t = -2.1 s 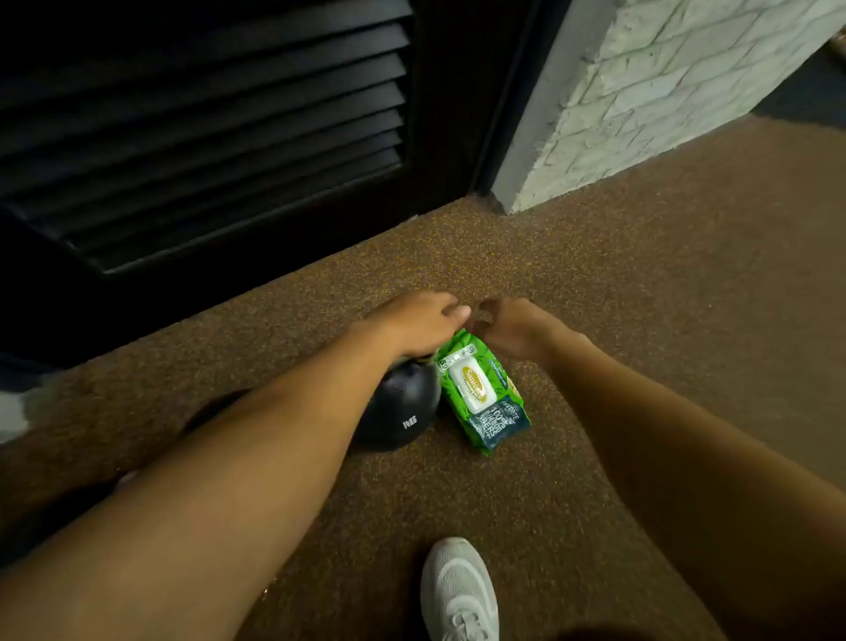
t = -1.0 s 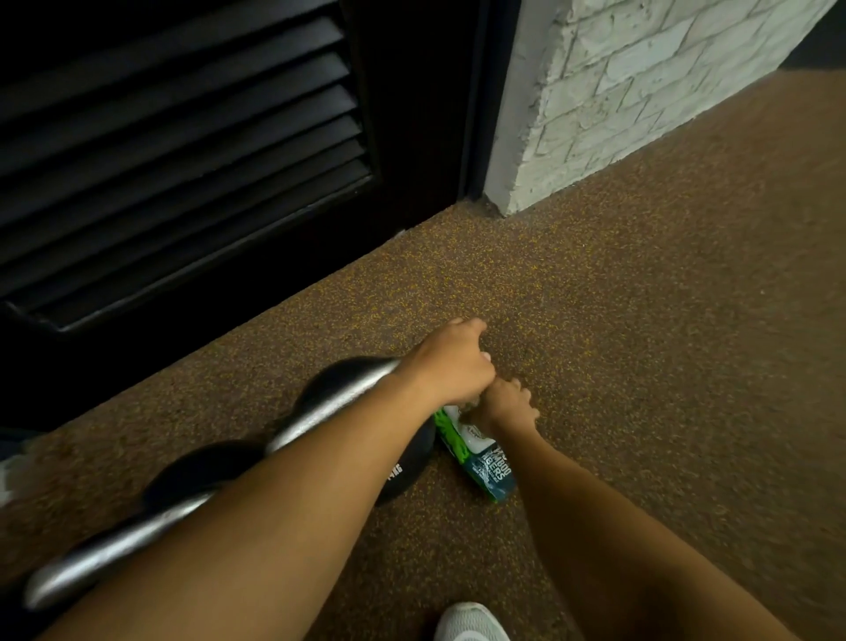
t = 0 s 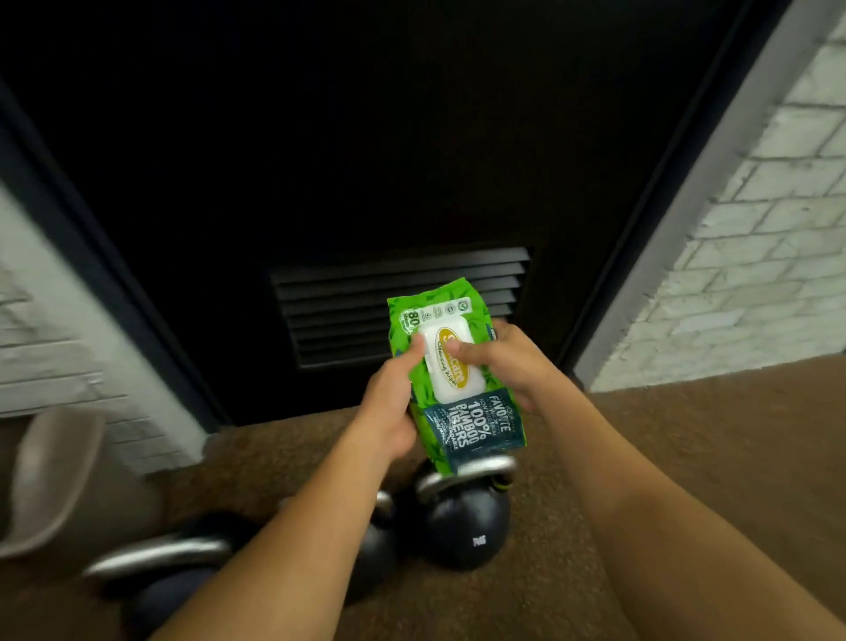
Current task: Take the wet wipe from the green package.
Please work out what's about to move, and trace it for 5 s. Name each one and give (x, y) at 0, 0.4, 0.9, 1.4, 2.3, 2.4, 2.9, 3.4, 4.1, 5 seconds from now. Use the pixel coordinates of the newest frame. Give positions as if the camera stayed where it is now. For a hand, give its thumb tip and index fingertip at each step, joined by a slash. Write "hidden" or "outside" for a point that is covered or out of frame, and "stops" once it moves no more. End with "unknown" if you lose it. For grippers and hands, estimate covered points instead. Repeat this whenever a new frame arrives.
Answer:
green wet wipe package: (456, 375) (289, 438) (222, 512) (223, 610) (118, 587) (104, 590) (132, 493) (167, 519) (164, 559) (242, 521)
left hand: (426, 339)/(449, 350) (282, 362)/(329, 361) (221, 375)/(277, 376) (246, 391)/(298, 389) (245, 382)/(245, 357) (239, 382)/(235, 357) (217, 366)/(224, 337) (228, 372)/(235, 342) (245, 370)/(258, 342) (249, 373)/(284, 358)
right hand: (443, 351)/(458, 342) (292, 393)/(331, 333) (347, 344)/(360, 273) (309, 454)/(297, 419) (267, 416)/(283, 409) (262, 413)/(278, 407) (257, 397)/(278, 378) (282, 376)/(295, 400) (295, 397)/(304, 416) (328, 399)/(323, 414)

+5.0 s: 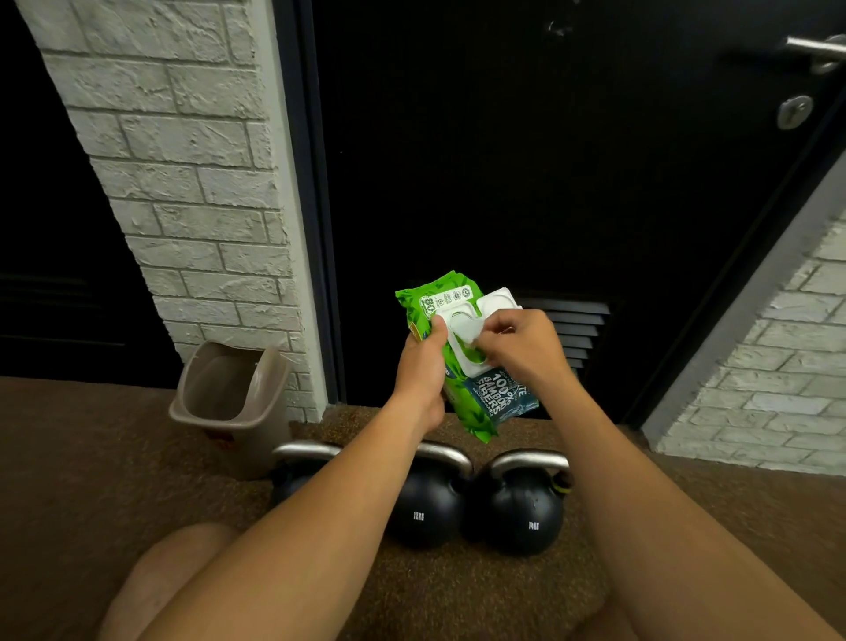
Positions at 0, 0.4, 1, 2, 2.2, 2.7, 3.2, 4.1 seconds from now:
green wet wipe package: (464, 353) (459, 353) (464, 361) (463, 365) (464, 363) (467, 364) (460, 369) (475, 378)
left hand: (440, 318)/(451, 319) (439, 319)/(452, 320) (440, 323)/(455, 324) (437, 323)/(452, 330) (438, 323)/(461, 331) (438, 324)/(459, 332) (426, 329)/(449, 338) (446, 328)/(467, 347)
right hand: (478, 339)/(478, 342) (467, 331)/(461, 333) (475, 332)/(485, 349) (475, 332)/(480, 347) (480, 332)/(487, 348) (496, 335)/(490, 335) (485, 334)/(482, 337) (499, 288)/(497, 294)

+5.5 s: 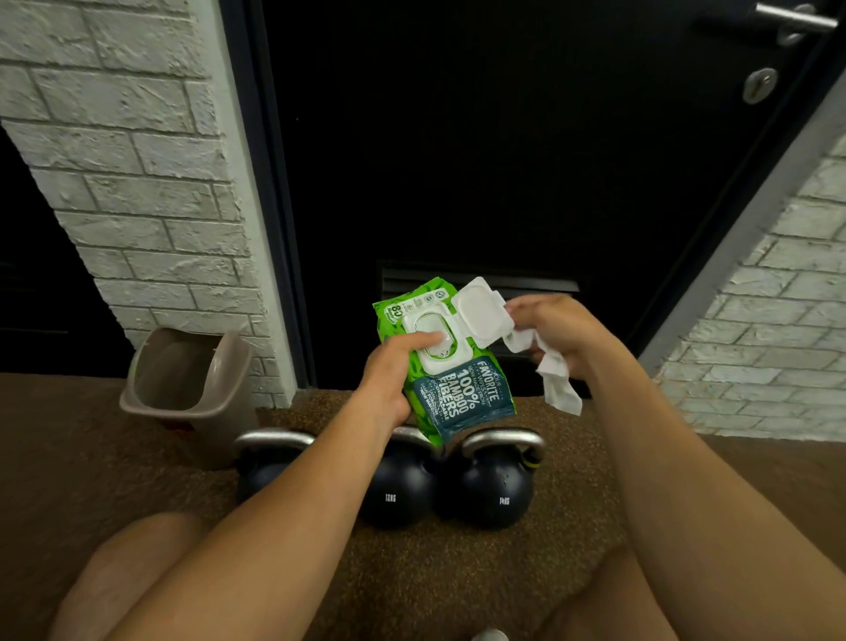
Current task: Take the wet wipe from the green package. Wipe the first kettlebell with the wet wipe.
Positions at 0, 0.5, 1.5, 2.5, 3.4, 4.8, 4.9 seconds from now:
green wet wipe package: (443, 359) (469, 355) (550, 333) (570, 504) (556, 517) stops
white wet wipe: (550, 367) (542, 378) (569, 395) (539, 392) (543, 370) (420, 347) (416, 344)
left hand: (447, 345)/(444, 337) (468, 342)/(465, 329) (553, 356)/(536, 354) (531, 380)/(528, 381) (530, 345)/(532, 357) (407, 351)/(403, 312) (404, 347)/(400, 310)
right hand: (510, 324)/(499, 319) (468, 340)/(470, 319) (545, 347)/(545, 355) (565, 500)/(569, 517) (547, 375)/(546, 348) (438, 337)/(440, 321) (432, 351)/(438, 322)

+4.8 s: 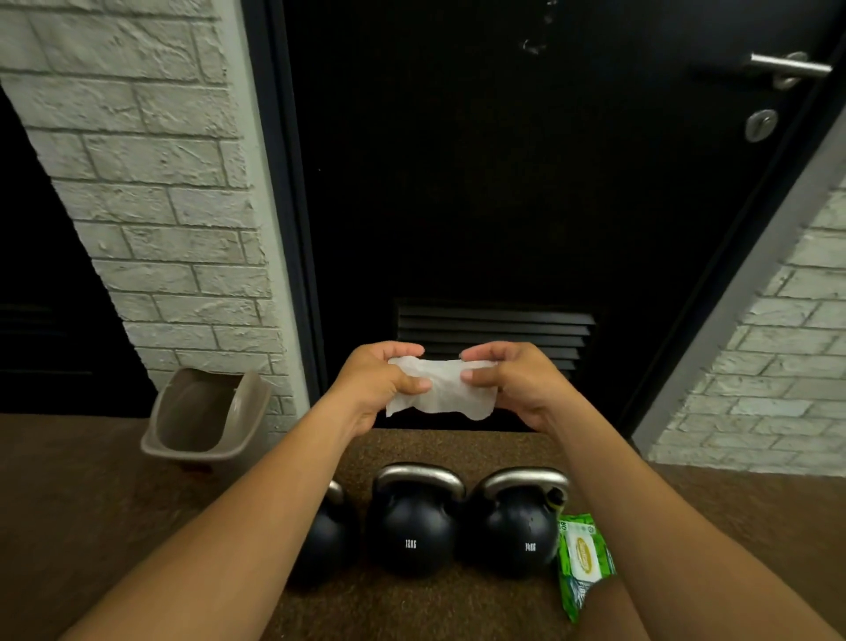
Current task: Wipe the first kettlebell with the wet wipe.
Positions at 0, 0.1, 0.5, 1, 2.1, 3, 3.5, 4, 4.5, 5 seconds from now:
white wet wipe: (443, 387) (439, 384) (441, 372) (450, 376) (550, 458) (537, 452) (520, 470) (497, 464) (552, 474) (504, 460)
left hand: (431, 391)/(425, 352) (428, 388)/(422, 350) (408, 358)/(410, 363) (416, 355)/(411, 366) (536, 436)/(533, 434) (505, 450)/(515, 434) (490, 461)/(498, 450) (479, 454)/(489, 444) (481, 464)/(492, 454) (480, 462)/(489, 452)
right hand: (461, 377)/(462, 361) (456, 391)/(460, 362) (460, 360)/(469, 360) (483, 365)/(472, 363) (552, 442)/(543, 432) (549, 460)/(538, 451) (523, 467)/(526, 464) (485, 494)/(477, 469) (561, 489)/(554, 459) (502, 494)/(491, 467)

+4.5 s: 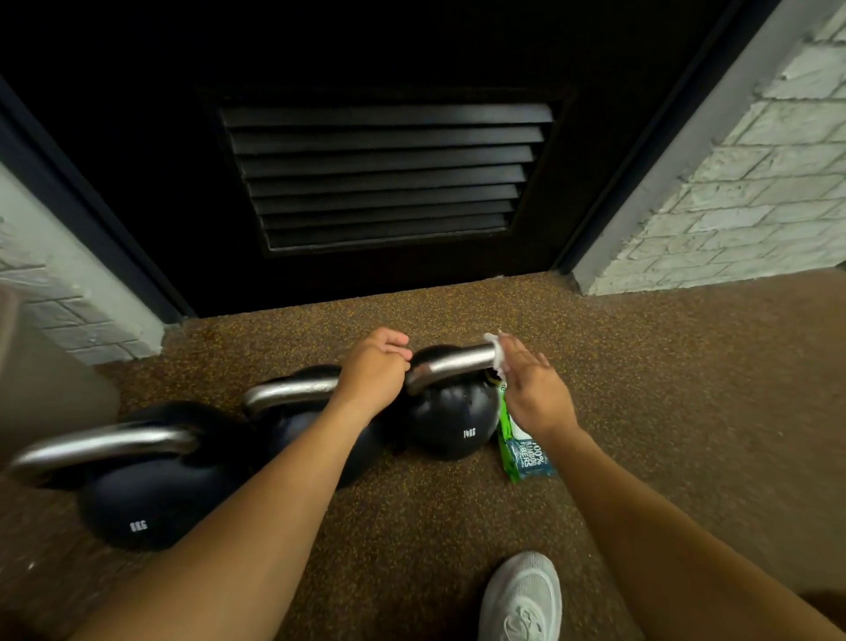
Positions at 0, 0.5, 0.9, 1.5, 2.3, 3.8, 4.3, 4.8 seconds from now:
white wet wipe: (496, 352) (429, 346) (468, 350) (433, 349) hidden (479, 390) (452, 381) (445, 386)
left hand: (398, 359)/(411, 342) (395, 356)/(408, 340) (388, 354)/(403, 337) (404, 342)/(419, 328) (462, 358)/(463, 336) (455, 350)/(461, 339) (427, 337)/(442, 334) (415, 355)/(433, 350)
right hand: (508, 369)/(497, 330) (430, 395)/(412, 356) (489, 362)/(467, 335) (444, 393)/(421, 363) (501, 343)/(503, 363) (460, 419)/(487, 384) (453, 396)/(458, 370) (448, 392)/(443, 375)

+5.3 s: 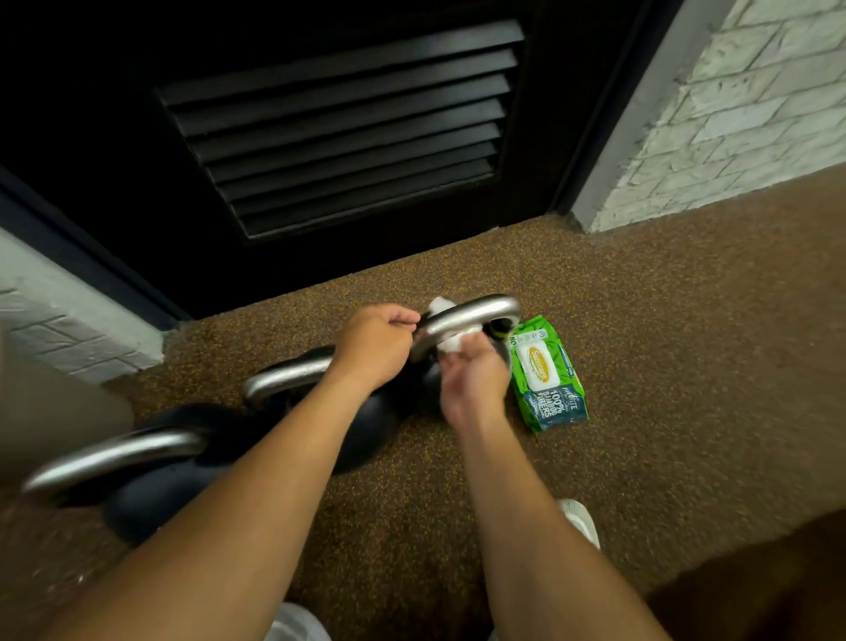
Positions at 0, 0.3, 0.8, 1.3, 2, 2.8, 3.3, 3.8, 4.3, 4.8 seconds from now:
white wet wipe: (449, 326) (435, 361) (514, 322) (510, 320) (516, 327) (488, 293) (448, 303) (424, 323) (410, 348) (417, 373)
left hand: (402, 331)/(426, 322) (412, 324)/(436, 313) (421, 318)/(436, 309) (423, 319)/(438, 310) (422, 317)/(435, 309) (405, 312)/(421, 310) (378, 313)/(389, 297) (433, 316)/(427, 292) (405, 351)/(397, 334) (418, 382)/(400, 360)
right hand: (457, 340)/(451, 320) (437, 358)/(419, 350) (528, 333)/(519, 336) (528, 329)/(530, 322) (521, 323)/(512, 321) (498, 333)/(469, 300) (408, 342)/(415, 332) (459, 305)/(438, 288) (472, 312)/(454, 302) (473, 313)/(453, 303)

